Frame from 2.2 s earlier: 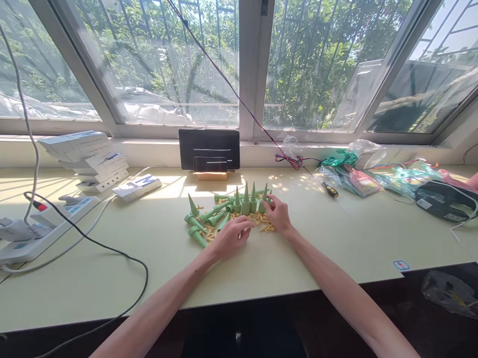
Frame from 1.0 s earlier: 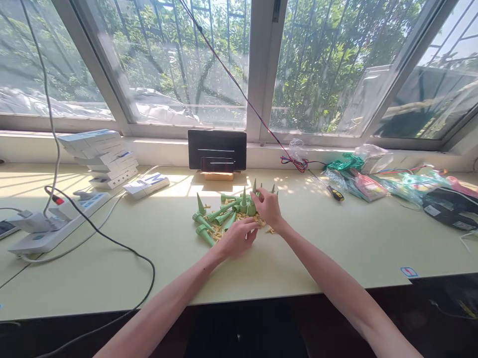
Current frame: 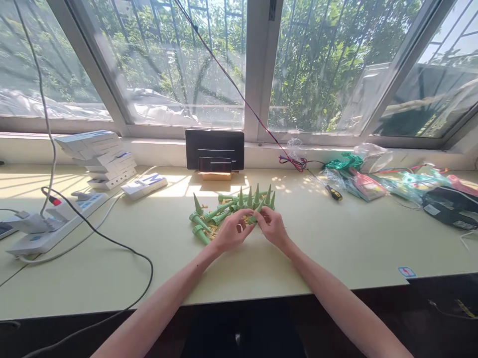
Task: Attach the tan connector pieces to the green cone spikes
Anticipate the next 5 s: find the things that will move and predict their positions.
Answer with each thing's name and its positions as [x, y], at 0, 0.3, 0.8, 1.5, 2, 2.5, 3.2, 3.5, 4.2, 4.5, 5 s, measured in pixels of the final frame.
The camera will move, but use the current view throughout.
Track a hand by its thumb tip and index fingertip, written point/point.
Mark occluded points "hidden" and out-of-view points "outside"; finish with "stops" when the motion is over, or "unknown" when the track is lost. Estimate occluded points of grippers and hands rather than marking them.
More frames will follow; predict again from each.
green cone spike: [252, 217] [252, 215] [249, 207] [241, 201] [242, 201] [242, 201] [243, 202] stops
tan connector piece: hidden hidden hidden hidden hidden [246, 221] [255, 214] stops
left hand: [253, 225]/[254, 215] [252, 222]/[253, 213] [249, 218]/[249, 210] [245, 212]/[243, 210] [246, 213]/[243, 209] [246, 214]/[243, 209] [248, 214]/[244, 210] [251, 218]/[246, 212] stops
right hand: [255, 213]/[257, 220] [255, 212]/[256, 218] [256, 210]/[256, 214] [249, 225]/[245, 227] [250, 226]/[245, 225] [248, 224]/[246, 226] [260, 209]/[259, 214] stops

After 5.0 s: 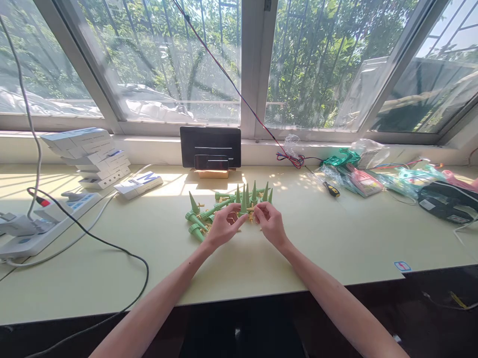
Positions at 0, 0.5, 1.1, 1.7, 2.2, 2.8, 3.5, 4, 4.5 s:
tan connector piece: [251, 209] [252, 211] [251, 212] [250, 214] [248, 215] [248, 215] [246, 217] stops
right hand: [256, 208]/[255, 212] [256, 207]/[257, 215] [253, 208]/[255, 213] [250, 211]/[254, 219] [250, 211]/[254, 219] [249, 212]/[254, 220] [248, 214]/[252, 222] [247, 214]/[250, 221] [245, 218]/[248, 227]

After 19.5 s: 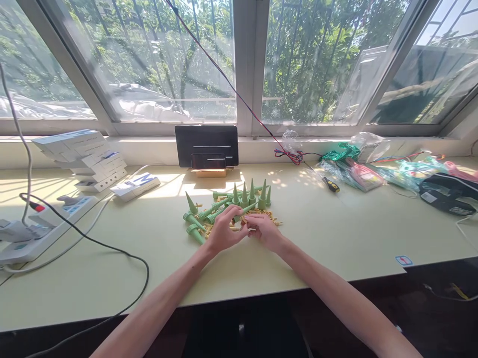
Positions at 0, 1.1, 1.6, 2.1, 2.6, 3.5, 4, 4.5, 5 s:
green cone spike: [245, 210] [245, 210] [245, 209] [245, 210] [245, 210] [247, 206] [247, 202] stops
left hand: [244, 223]/[245, 217] [245, 224]/[244, 219] [244, 223]/[244, 220] [244, 222]/[245, 220] [244, 222]/[245, 219] [246, 217]/[246, 208] stops
right hand: [243, 217]/[244, 225] [243, 217]/[246, 231] [243, 217]/[245, 228] [243, 217]/[244, 227] [243, 217]/[244, 228] [247, 212]/[247, 222] [249, 209]/[249, 214] [245, 214]/[246, 211] [245, 214]/[247, 210]

